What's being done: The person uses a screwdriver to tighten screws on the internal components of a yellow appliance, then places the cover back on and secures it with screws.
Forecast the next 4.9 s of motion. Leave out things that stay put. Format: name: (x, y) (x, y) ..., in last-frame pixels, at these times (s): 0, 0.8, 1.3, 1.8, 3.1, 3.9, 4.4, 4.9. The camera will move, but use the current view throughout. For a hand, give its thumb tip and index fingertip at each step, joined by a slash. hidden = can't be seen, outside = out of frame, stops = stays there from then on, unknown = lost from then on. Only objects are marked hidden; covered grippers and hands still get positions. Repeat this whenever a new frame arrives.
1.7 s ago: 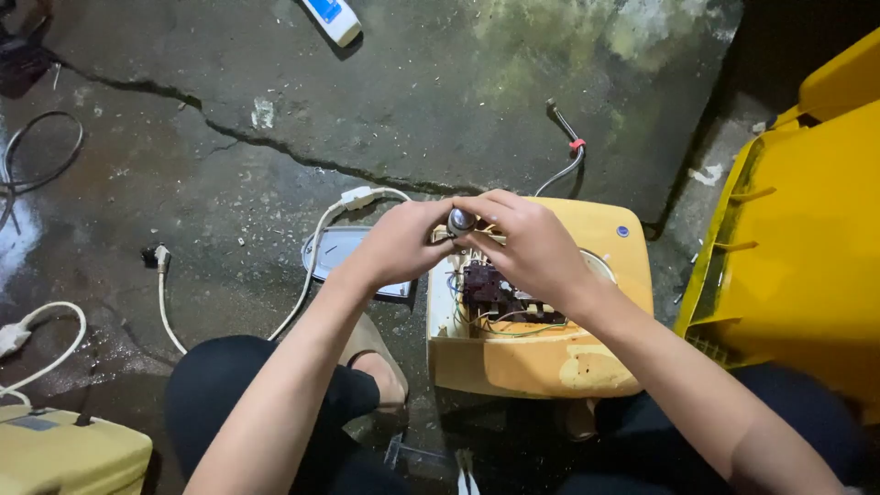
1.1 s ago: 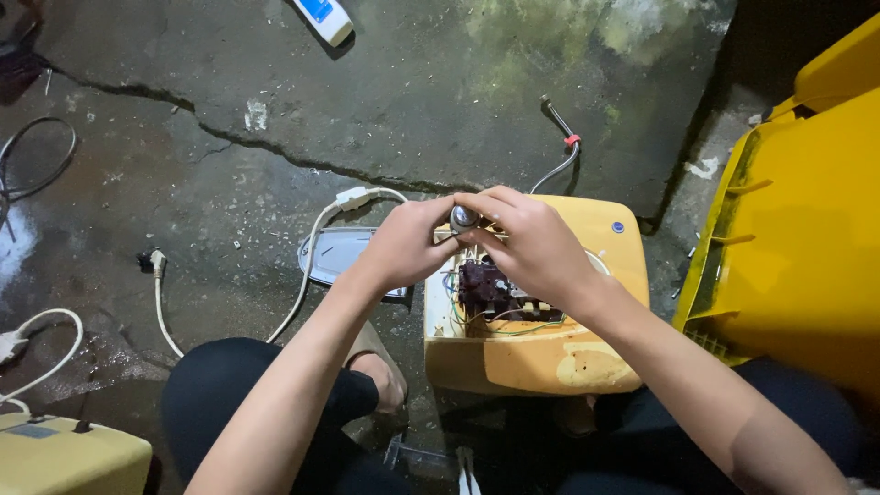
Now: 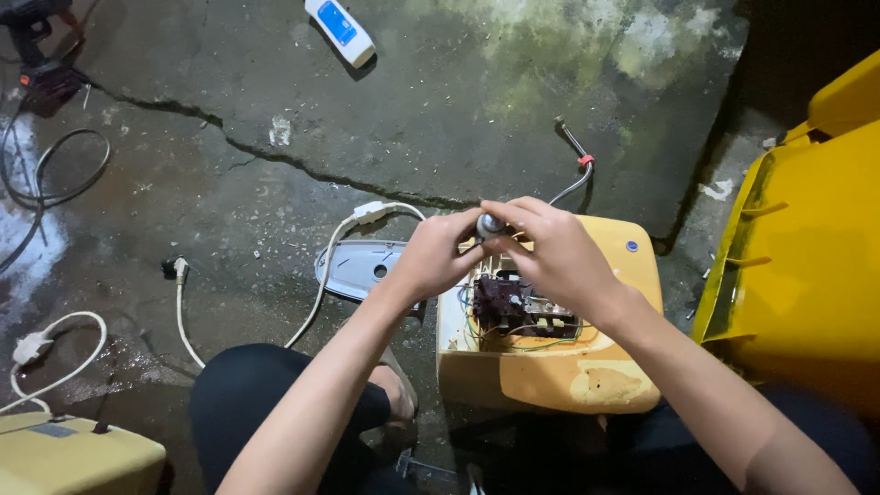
left hand: (499, 247)/(488, 231) (501, 244)/(482, 223) (487, 250)/(483, 231) (516, 256)/(520, 245) (514, 238)/(524, 220) (511, 258)/(514, 234) (520, 259)/(526, 244) (516, 251)/(507, 248)
right hand: (492, 242)/(485, 207) (498, 237)/(475, 202) (471, 245)/(467, 217) (489, 254)/(480, 228) (493, 226)/(503, 211) (491, 234)/(479, 215) (492, 236)/(485, 224) (488, 233)/(483, 228)

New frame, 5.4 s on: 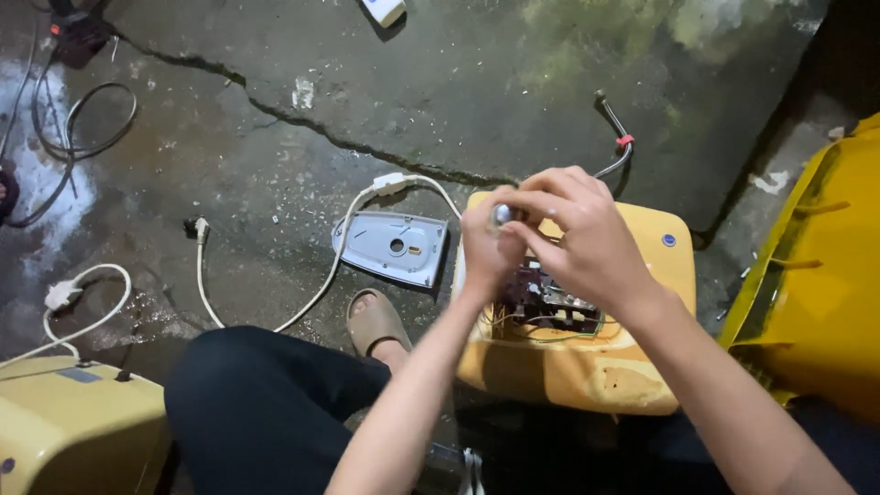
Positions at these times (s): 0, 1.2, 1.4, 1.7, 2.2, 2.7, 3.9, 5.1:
screwdriver with grey and black handle: (502, 216) (527, 222) (518, 216) (509, 215) (499, 219) (511, 211) (498, 210) hidden
left hand: (540, 214)/(535, 212) (536, 261)/(552, 230) (533, 246)/(539, 233) (539, 219)/(532, 214) (532, 213)/(527, 211) (550, 214)/(539, 198) (528, 230)/(499, 214) (448, 221)/(447, 212)
right hand: (508, 226)/(500, 203) (507, 229)/(504, 210) (518, 232)/(507, 205) (510, 224)/(499, 204) (508, 232)/(502, 205) (508, 224)/(512, 201) (581, 272)/(582, 244) (615, 255)/(616, 235)

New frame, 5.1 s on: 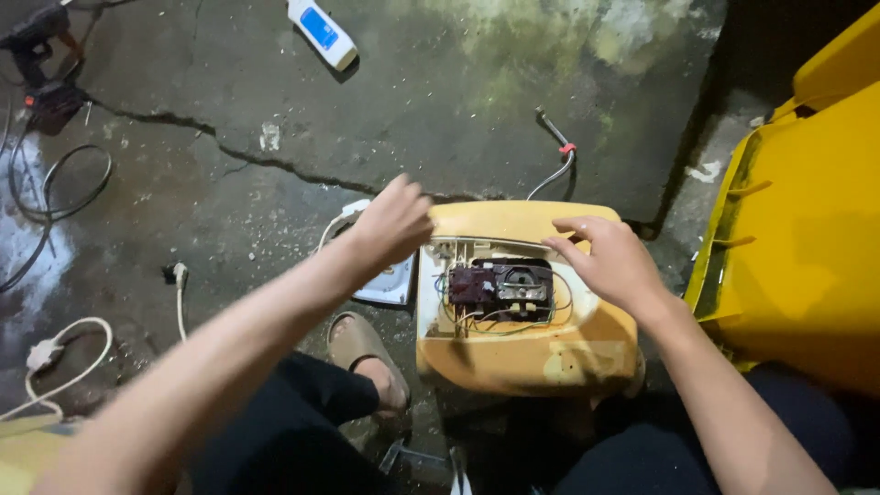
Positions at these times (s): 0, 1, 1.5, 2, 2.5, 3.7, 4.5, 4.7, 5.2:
screwdriver with grey and black handle: hidden (517, 212) (574, 196) (585, 190) (597, 193) (492, 333) (541, 269) (576, 232) (577, 249)
left hand: (410, 230)/(408, 223) (519, 241)/(510, 211) (459, 311)/(471, 270) (470, 312)/(474, 271) (461, 306)/(473, 272) (401, 302)/(384, 299) (366, 330)/(343, 313) (358, 311)/(350, 316) (353, 284)/(349, 278)
right hand: (554, 239)/(555, 222) (527, 255)/(519, 228) (553, 232)/(556, 221) (563, 222)/(566, 216) (574, 224)/(576, 218) (494, 363)/(498, 375) (528, 290)/(521, 305) (553, 245)/(549, 267) (560, 260)/(556, 286)

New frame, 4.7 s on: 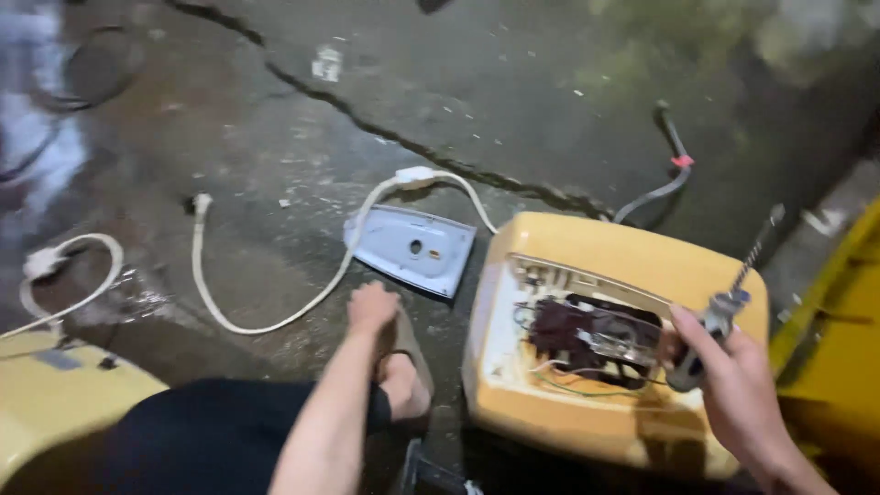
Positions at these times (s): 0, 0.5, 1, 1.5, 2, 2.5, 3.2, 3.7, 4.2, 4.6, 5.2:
screwdriver with grey and black handle: (725, 309) (706, 320) (683, 318) (674, 316) (679, 314) (702, 310) (745, 324) (727, 325) (719, 324) (721, 318) (715, 312)
left hand: (393, 297)/(382, 298) (391, 263)/(388, 253) (407, 271)/(402, 269) (430, 277)/(426, 275) (401, 251)/(398, 244) (428, 244)/(427, 235) (403, 247)/(401, 241) (380, 229)/(380, 228) (372, 229)/(375, 226) (378, 238)/(380, 235) (411, 275)/(408, 268)
right hand: (686, 316)/(670, 338) (677, 327)/(663, 357) (654, 328)/(644, 360) (641, 329)/(636, 362) (647, 323)/(642, 357) (674, 313)/(660, 343) (719, 322)/(706, 351) (708, 327)/(688, 341) (699, 327)/(681, 342) (700, 319)/(681, 338) (691, 314)/(684, 336)

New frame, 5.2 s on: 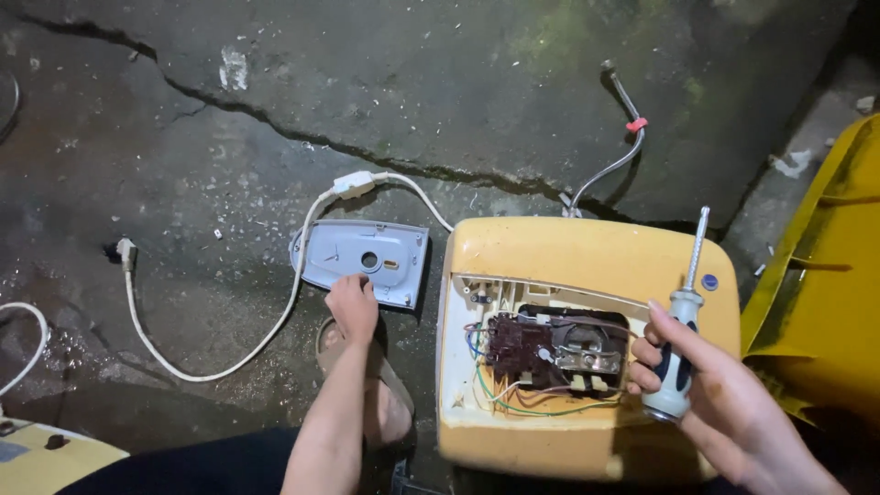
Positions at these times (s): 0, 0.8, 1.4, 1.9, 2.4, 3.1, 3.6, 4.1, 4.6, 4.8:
screwdriver with grey and black handle: (685, 308) (693, 304) (758, 320) (714, 305) (717, 296) (746, 320) (726, 320) (721, 290) (727, 298) (725, 297)
white power cord with plug and inline box: (300, 265) (300, 265) (300, 265) (300, 265) (300, 265) (300, 265) (300, 265) (280, 263) (279, 240) (275, 263)
left hand: (369, 286)/(365, 280) (356, 288)/(357, 274) (315, 272)/(318, 260) (360, 289)/(356, 274) (411, 271)/(412, 262) (378, 279)/(376, 279) (320, 290)/(315, 278) (299, 280)/(287, 257) (301, 255)/(292, 237) (305, 269)/(303, 250)
right hand: (659, 313)/(654, 338) (674, 308)/(662, 326) (732, 307)/(716, 326) (692, 300)/(682, 322) (699, 289)/(691, 316) (717, 312)/(704, 329) (702, 315)/(696, 338) (701, 285)/(693, 315) (707, 297)/(704, 324) (704, 296)/(700, 321)

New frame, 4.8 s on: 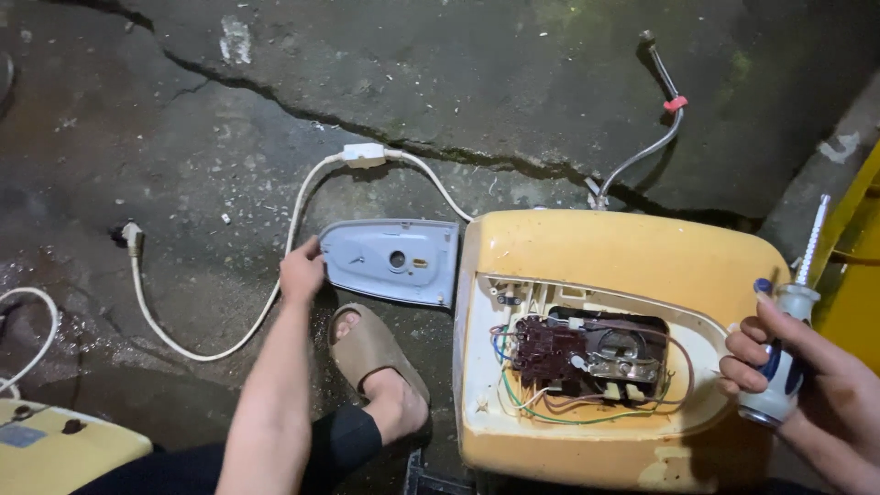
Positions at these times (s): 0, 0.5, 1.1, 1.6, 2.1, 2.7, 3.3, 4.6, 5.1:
screwdriver with grey and black handle: (795, 304) (793, 314) (788, 308) (777, 308) (821, 311) (785, 309) (748, 309) (735, 294) (808, 297)
left hand: (319, 258)/(316, 238) (326, 251)/(321, 249) (327, 255)/(325, 251) (303, 265)/(301, 264) (243, 210)/(239, 196) (344, 387)/(352, 357) (366, 290)/(372, 282) (352, 274)/(343, 272) (348, 235)/(340, 234)
right hand: (768, 302)/(762, 330) (767, 314)/(761, 338) (763, 307)/(757, 334) (752, 311)/(740, 334) (784, 305)/(768, 315) (744, 304)/(733, 317) (709, 316)/(698, 316) (725, 412)/(694, 299) (771, 299)/(744, 311)

